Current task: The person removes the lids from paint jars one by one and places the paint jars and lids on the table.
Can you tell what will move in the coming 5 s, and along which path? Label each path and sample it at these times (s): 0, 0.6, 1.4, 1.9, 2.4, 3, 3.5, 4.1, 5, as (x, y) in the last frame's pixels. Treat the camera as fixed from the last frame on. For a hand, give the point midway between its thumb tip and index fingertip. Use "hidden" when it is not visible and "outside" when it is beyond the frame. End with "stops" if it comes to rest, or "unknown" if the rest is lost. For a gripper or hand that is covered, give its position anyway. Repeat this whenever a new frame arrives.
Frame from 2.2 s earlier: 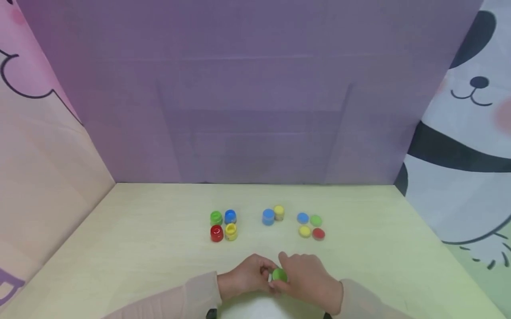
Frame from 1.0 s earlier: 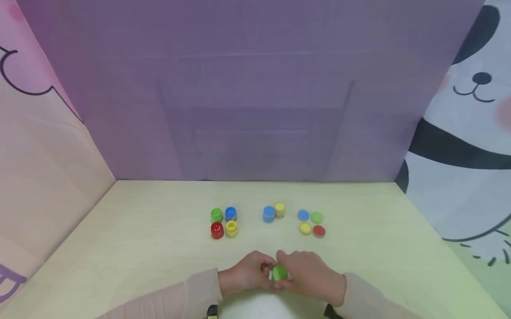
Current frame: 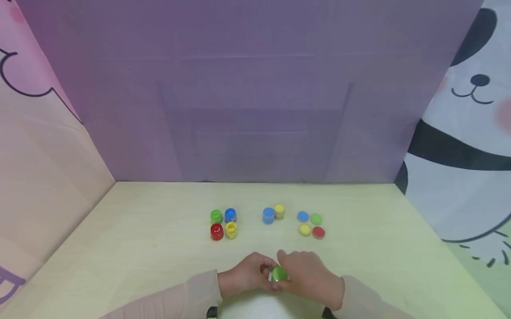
green paint jar: (273, 277) (273, 277) (273, 277) (277, 282) (273, 278) (276, 281) (278, 279) (275, 274) (242, 252)
green jar lid: (279, 275) (279, 273) (280, 273) (279, 275) (279, 275) (279, 275) (285, 269) (297, 251) (306, 243)
left hand: (282, 281) (282, 281) (282, 281) (283, 282) (282, 281) (283, 282) (283, 282) (281, 278) (247, 254)
right hand: (279, 279) (279, 278) (278, 278) (280, 278) (278, 279) (282, 278) (287, 271) (299, 252) (307, 244)

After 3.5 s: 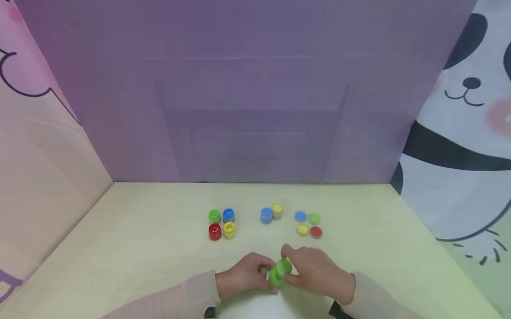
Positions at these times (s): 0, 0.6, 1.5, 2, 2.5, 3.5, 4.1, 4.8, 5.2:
green paint jar: (276, 277) (273, 273) (240, 251) (231, 246) stops
green jar lid: (283, 267) (295, 250) (303, 242) stops
blue paint jar: (266, 218) (266, 218) (266, 218) (266, 218) (266, 218) (264, 218) (270, 231) (273, 270) (272, 277)
blue jar lid: (267, 212) (267, 212) (267, 212) (267, 212) (267, 212) (265, 211) (271, 224) (274, 263) (275, 271)
left hand: (281, 281) (278, 277) (245, 254) (236, 248) (234, 249) (235, 243) (248, 242) (272, 271) (279, 277)
right hand: (285, 270) (297, 251) (304, 244) (301, 242) (278, 221) (267, 214) (272, 227) (276, 265) (277, 274)

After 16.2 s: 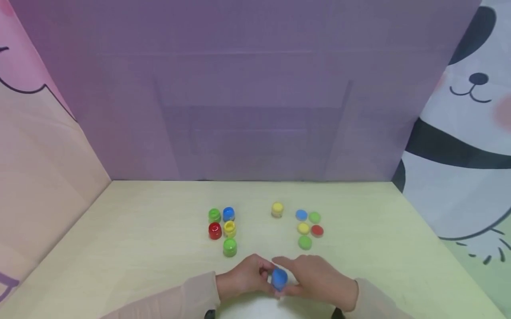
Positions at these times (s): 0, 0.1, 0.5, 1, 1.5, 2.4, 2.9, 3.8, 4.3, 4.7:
blue paint jar: (277, 284) (274, 281) (273, 279) (276, 283) (272, 279) (274, 280) (277, 281) (232, 272) (215, 258) (212, 249)
blue jar lid: (279, 276) (280, 277) (280, 275) (280, 276) (280, 275) (280, 274) (291, 266) (319, 245) stops
left hand: (283, 285) (283, 284) (283, 284) (283, 285) (281, 283) (283, 285) (283, 284) (239, 274) (221, 259) (217, 249)
right hand: (278, 277) (278, 278) (278, 280) (281, 279) (279, 278) (281, 280) (292, 269) (319, 245) (318, 242) (314, 241)

